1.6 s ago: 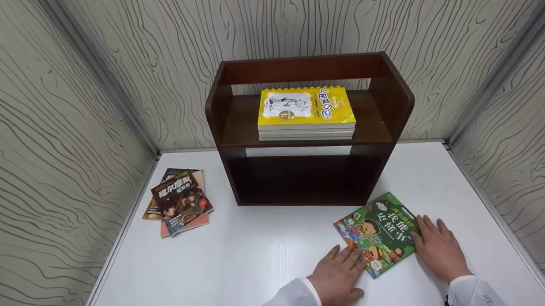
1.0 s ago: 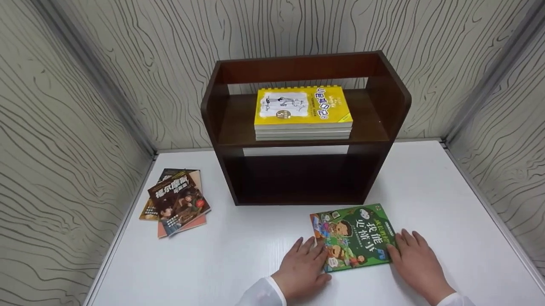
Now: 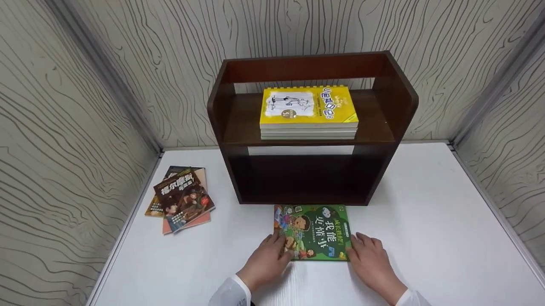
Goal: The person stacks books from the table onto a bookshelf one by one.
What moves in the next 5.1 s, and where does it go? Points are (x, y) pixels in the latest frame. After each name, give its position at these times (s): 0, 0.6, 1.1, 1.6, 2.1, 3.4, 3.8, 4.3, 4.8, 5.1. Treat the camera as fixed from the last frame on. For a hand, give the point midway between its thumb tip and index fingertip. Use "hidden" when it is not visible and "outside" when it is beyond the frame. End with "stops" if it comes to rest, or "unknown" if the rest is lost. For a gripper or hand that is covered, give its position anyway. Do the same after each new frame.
green cartoon book: (313, 232) (313, 232) (313, 232) (313, 231) (313, 230) (307, 193) (306, 187) (304, 181) stops
left hand: (295, 249) (284, 246) (281, 245) (278, 244) (282, 249) (278, 210) (278, 204) (278, 200) stops
right hand: (356, 248) (360, 253) (365, 250) (366, 246) (359, 249) (348, 210) (346, 203) (345, 199) stops

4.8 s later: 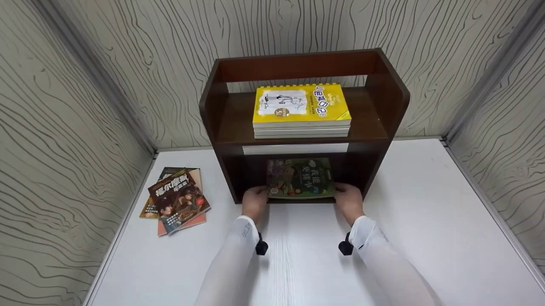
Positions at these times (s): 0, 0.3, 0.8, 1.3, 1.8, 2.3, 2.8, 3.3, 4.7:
dark brown detective book: (179, 201) (179, 201) (179, 201) (179, 201) (179, 201) (179, 201) (179, 201) (179, 202) (195, 214)
left hand: (274, 196) (273, 195) (274, 192) (282, 200) (277, 225) (264, 236) (231, 230) (193, 225) (201, 232)
right hand: (340, 194) (340, 195) (342, 194) (341, 199) (341, 218) unknown

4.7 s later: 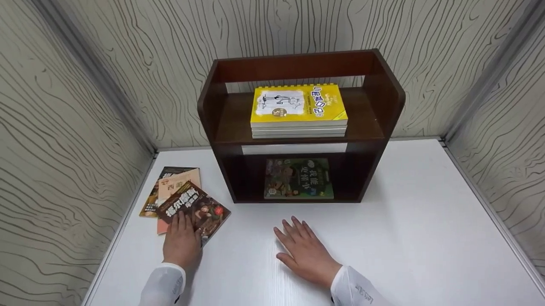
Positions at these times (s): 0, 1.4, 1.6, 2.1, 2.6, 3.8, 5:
dark brown detective book: (193, 213) (272, 244) (277, 245) (291, 242) (296, 242) (298, 249) (305, 232)
left hand: (200, 231) (276, 257) (280, 256) (292, 252) (288, 263) (280, 280) (282, 241)

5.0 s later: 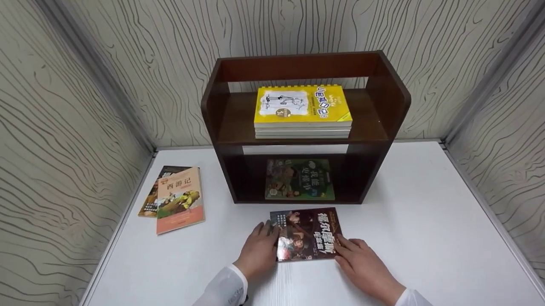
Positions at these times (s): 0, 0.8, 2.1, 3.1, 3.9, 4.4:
dark brown detective book: (307, 234) (308, 234) (308, 233) (307, 218) (303, 179) (300, 176)
left hand: (283, 242) (278, 255) (280, 250) (278, 235) (275, 193) (276, 188)
right hand: (342, 257) (360, 252) (352, 250) (350, 235) (343, 195) (338, 188)

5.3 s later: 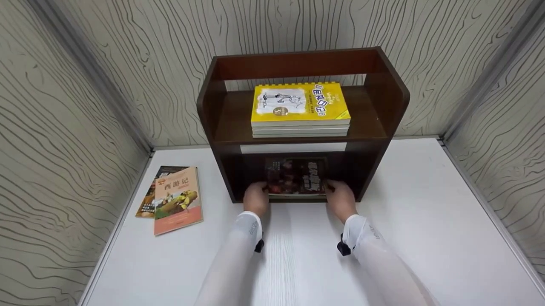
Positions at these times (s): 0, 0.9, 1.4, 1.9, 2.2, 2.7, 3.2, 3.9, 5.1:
peach illustrated book: (178, 200) (178, 200) (178, 200) (178, 200) (178, 200) (178, 200) (178, 200) (177, 199) (213, 223)
left hand: (274, 194) (271, 195) (273, 196) (283, 212) (278, 225) (263, 234) (230, 229) (191, 223) (223, 232)
right hand: (331, 190) (331, 194) (330, 196) (326, 208) (330, 220) unknown

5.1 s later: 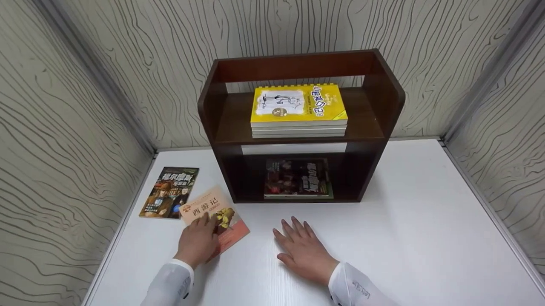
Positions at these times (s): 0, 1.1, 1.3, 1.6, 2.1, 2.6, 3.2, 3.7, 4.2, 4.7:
peach illustrated book: (214, 222) (250, 235) (260, 236) (274, 237) (288, 243) (297, 241) (302, 237) (303, 237) (303, 238) (302, 247)
left hand: (224, 231) (245, 249) (254, 251) (268, 253) (282, 250) (292, 240) (300, 249) (300, 276) (298, 275) (293, 268)
right hand: (283, 249) (291, 243) (299, 238) (309, 235) (325, 250) (328, 263) (329, 266) (323, 247) (319, 226) (333, 241)

